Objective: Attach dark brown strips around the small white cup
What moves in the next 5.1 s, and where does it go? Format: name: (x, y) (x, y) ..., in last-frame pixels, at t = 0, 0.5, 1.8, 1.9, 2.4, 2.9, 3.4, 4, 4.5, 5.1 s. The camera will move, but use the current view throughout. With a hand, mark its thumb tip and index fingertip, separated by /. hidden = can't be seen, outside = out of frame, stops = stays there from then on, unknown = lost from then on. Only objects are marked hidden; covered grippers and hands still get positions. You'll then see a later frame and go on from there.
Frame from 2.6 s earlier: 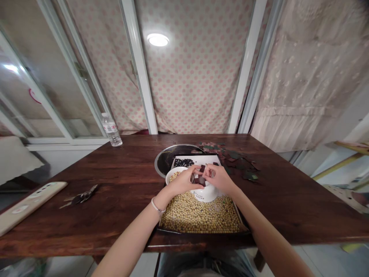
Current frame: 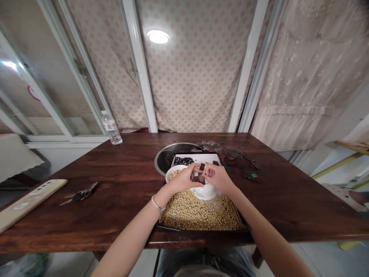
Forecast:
right hand: (205, 177)/(208, 178) (206, 177)/(207, 178) (202, 178)/(201, 176) (202, 177)/(201, 177) (203, 176)/(200, 174) (204, 176)/(201, 172) (204, 177)/(200, 171) (203, 177)/(205, 171) (204, 179)/(207, 174) (204, 177)/(208, 175)

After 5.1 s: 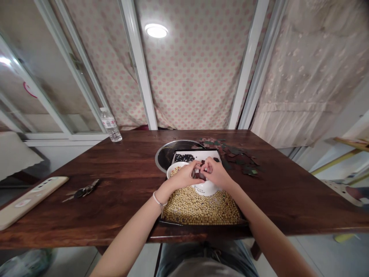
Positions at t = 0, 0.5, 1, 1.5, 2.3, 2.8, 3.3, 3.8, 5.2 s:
small cup wrapped with dark brown strips: (198, 174) (198, 173) (199, 173) (197, 173) (199, 173) (197, 163) (183, 152) (189, 159) (198, 172)
left hand: (205, 184)/(205, 167) (204, 184)/(204, 166) (204, 184)/(204, 166) (204, 184)/(205, 167) (205, 184)/(204, 164) (202, 173)/(200, 150) (191, 157)/(177, 140) (195, 163)/(188, 149) (204, 180)/(204, 166)
right hand: (205, 173)/(209, 171) (205, 176)/(211, 175) (206, 173)/(211, 174) (205, 176)/(209, 175) (210, 169)/(215, 169) (209, 167)/(215, 168) (193, 167)/(198, 167) (202, 188)/(202, 190) (201, 194)/(199, 197)

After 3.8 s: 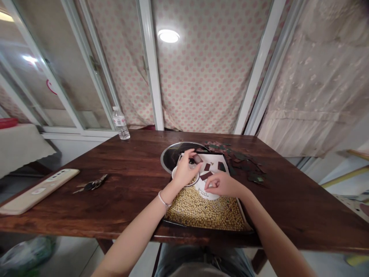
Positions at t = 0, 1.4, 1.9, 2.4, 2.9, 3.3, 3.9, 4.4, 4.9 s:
small cup wrapped with dark brown strips: (195, 161) (203, 174) stops
left hand: (201, 165)/(195, 150) (209, 183)/(210, 169) stops
right hand: (207, 190)/(206, 192) (205, 197)/(202, 200) (205, 196)/(204, 201) (205, 198)/(206, 202) (207, 198)/(205, 200) (206, 197)/(206, 199) (208, 200)/(204, 204) (210, 201)/(203, 205) (208, 203)/(204, 207)

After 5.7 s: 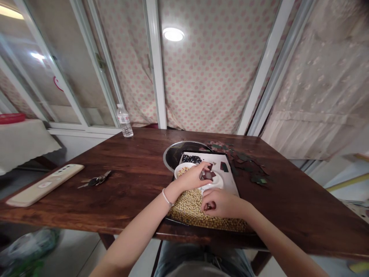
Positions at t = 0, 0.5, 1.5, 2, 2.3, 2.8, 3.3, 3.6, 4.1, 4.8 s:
right hand: (207, 213)/(204, 215) (210, 206)/(207, 207) (216, 175)/(211, 174) (215, 177)/(212, 175) (214, 177)/(213, 175) (213, 178)/(214, 178) (212, 176)/(212, 177) (206, 172)/(206, 173) (217, 181)/(217, 179) (214, 178)/(214, 178)

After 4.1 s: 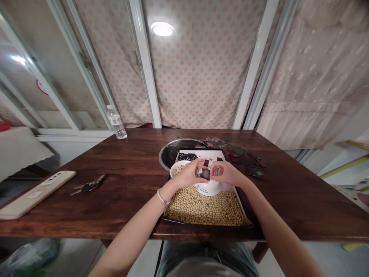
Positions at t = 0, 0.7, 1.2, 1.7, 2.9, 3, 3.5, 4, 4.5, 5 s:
right hand: (212, 177)/(212, 176) (209, 175)/(209, 175) (211, 175)/(213, 176) (210, 175)/(212, 176) (213, 201)/(212, 202) (212, 200)/(212, 202) (213, 200)/(212, 202) (211, 176)/(210, 178) (212, 176)/(208, 177) (215, 176)/(209, 177)

